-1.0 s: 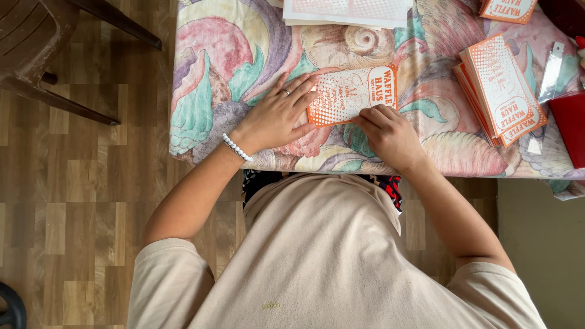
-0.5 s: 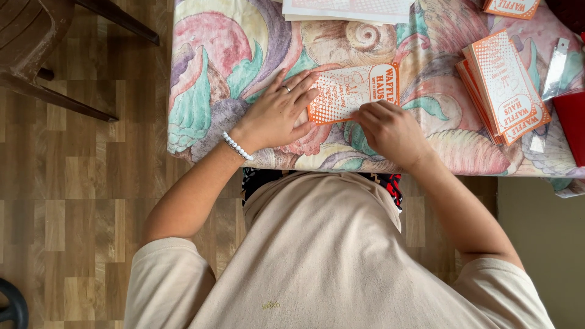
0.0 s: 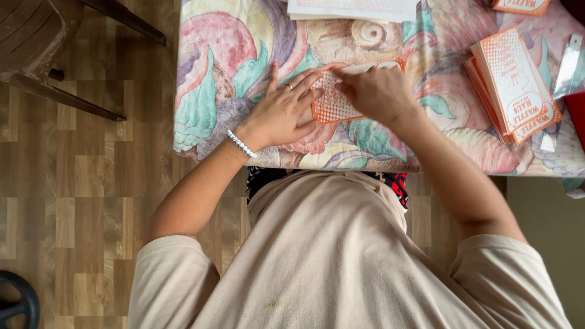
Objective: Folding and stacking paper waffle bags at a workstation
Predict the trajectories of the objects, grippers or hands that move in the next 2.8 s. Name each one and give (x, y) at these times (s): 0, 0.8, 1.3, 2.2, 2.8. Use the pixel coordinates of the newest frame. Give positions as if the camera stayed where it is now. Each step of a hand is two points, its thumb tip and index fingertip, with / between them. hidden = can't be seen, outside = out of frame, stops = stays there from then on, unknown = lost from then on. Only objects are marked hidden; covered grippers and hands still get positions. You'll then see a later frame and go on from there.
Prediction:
orange and white paper waffle bag: (357, 91) (356, 95) (359, 93) (375, 90) (528, 89)
left hand: (319, 123)/(327, 91) (322, 128)/(325, 90) (322, 127)/(322, 95) (326, 127)/(325, 77) (317, 98)/(304, 51)
right hand: (338, 86)/(334, 73) (375, 119)/(362, 119) (329, 88)/(330, 75) (388, 77)/(393, 66) (449, 16)/outside

